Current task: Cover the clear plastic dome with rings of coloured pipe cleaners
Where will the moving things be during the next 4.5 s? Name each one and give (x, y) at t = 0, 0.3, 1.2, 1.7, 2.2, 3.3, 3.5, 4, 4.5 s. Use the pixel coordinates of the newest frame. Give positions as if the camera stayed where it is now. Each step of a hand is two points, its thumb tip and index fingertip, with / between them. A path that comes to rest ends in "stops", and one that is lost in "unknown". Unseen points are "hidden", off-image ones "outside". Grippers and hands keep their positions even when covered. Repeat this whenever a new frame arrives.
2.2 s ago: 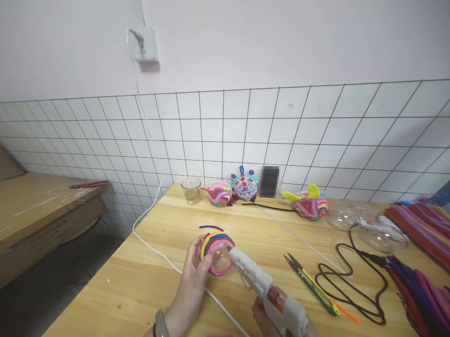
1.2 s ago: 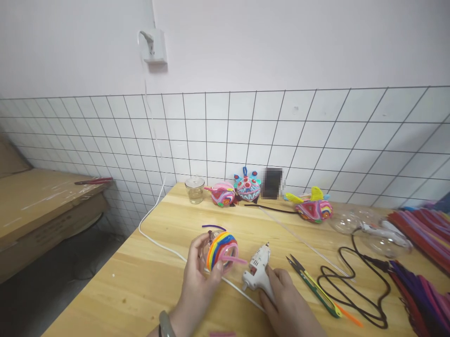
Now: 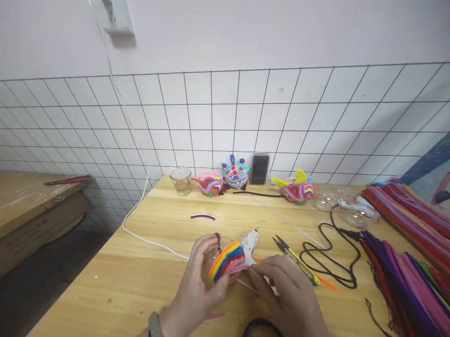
clear plastic dome wrapped with rainbow pipe cleaners: (225, 262) (228, 263) (232, 268) stops
left hand: (222, 269)/(219, 242) (225, 273)/(220, 243) (229, 274)/(223, 246) (227, 276)/(221, 246) (229, 274)/(221, 246) (227, 269)/(226, 248) (227, 273)/(228, 247) (228, 273)/(229, 247) (224, 269)/(230, 247)
right hand: (255, 271)/(252, 276) (253, 270)/(254, 284) (253, 274)/(252, 288) (247, 267)/(252, 285) (245, 265)/(253, 281) (243, 265)/(242, 253) (242, 267)/(238, 252) stops

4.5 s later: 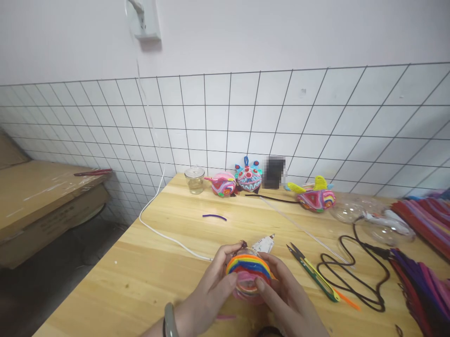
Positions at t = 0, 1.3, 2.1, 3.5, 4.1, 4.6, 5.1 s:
clear plastic dome wrapped with rainbow pipe cleaners: (247, 272) (249, 283) (249, 285) (243, 266) stops
left hand: (240, 270)/(244, 249) (247, 279)/(242, 264) (254, 291)/(250, 262) (252, 290)/(243, 241) (252, 286)/(245, 246) (251, 285)/(241, 245) (248, 286)/(240, 244)
right hand: (256, 273)/(253, 257) (255, 273)/(251, 255) (256, 275)/(251, 254) (258, 281)/(249, 276) (257, 281)/(248, 284) (258, 283)/(249, 278) (257, 286)/(250, 287)

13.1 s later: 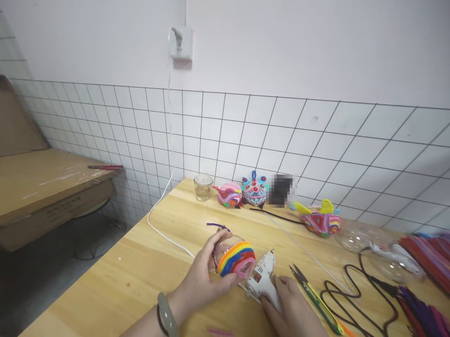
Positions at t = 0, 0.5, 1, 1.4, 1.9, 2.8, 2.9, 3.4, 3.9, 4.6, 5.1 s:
clear plastic dome wrapped with rainbow pipe cleaners: (234, 258) (249, 282) (248, 282) (248, 280) (248, 280) (247, 281) (246, 281) (245, 280) (244, 280) (245, 281) (249, 283)
white hot glue gun: (263, 278) (270, 267) stops
left hand: (239, 275)/(227, 233) (250, 299)/(241, 251) (250, 298)/(240, 250) (250, 296)/(238, 249) (252, 297)/(240, 250) (249, 291)/(238, 248) (248, 292)/(239, 248) (251, 288)/(239, 248) (250, 290)/(239, 248) (251, 288)/(238, 248) (239, 267)/(233, 242)
right hand: (269, 292)/(267, 280) (265, 305)/(271, 293) (268, 295)/(271, 294) (266, 295)/(269, 296) (265, 294)/(268, 293) (263, 292)/(265, 294) (262, 293)/(265, 294) (260, 292)/(263, 296) (261, 289)/(261, 294) (261, 290)/(260, 292) (260, 283)/(261, 286)

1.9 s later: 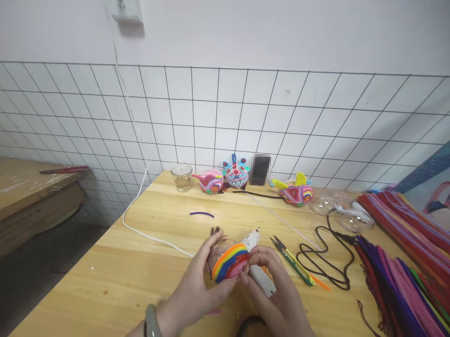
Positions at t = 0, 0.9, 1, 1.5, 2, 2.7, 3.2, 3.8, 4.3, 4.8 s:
clear plastic dome wrapped with rainbow pipe cleaners: (229, 262) (227, 263) (227, 263) (226, 262) (225, 263) (226, 263) (229, 264) (230, 272) stops
left hand: (233, 277)/(221, 234) (230, 272)/(219, 233) (230, 273)/(220, 233) (232, 268)/(220, 233) (232, 270)/(220, 233) (231, 269)/(220, 233) (216, 253)/(215, 228) (220, 255)/(221, 234) (232, 265)/(222, 230) (222, 262)/(222, 230)
right hand: (244, 272)/(247, 271) (243, 271)/(245, 272) (242, 271)/(244, 272) (240, 271)/(242, 274) (241, 268)/(241, 272) (242, 268)/(241, 270) (240, 262)/(242, 264) (243, 260)/(243, 266) stops

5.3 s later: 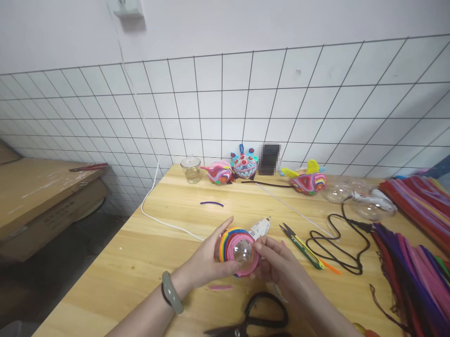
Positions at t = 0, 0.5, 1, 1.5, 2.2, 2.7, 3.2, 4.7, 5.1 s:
clear plastic dome wrapped with rainbow pipe cleaners: (238, 252) (238, 254) (234, 252) (234, 252) (235, 248) (240, 251) (240, 254) (231, 250) (225, 239)
left hand: (244, 265)/(231, 217) (237, 263)/(235, 219) (241, 263)/(238, 223) (241, 277)/(232, 215) (243, 273)/(237, 223) (225, 234)/(234, 222) (232, 238)/(238, 230) (238, 250)/(235, 226) (223, 230)/(223, 216)
right hand: (252, 241)/(256, 254) (253, 245)/(259, 256) (250, 253)/(255, 259) (254, 259)/(255, 260) (251, 259)/(253, 259) (255, 242)/(259, 251) (253, 245)/(258, 255) (253, 253)/(247, 257) (253, 253)/(252, 269)

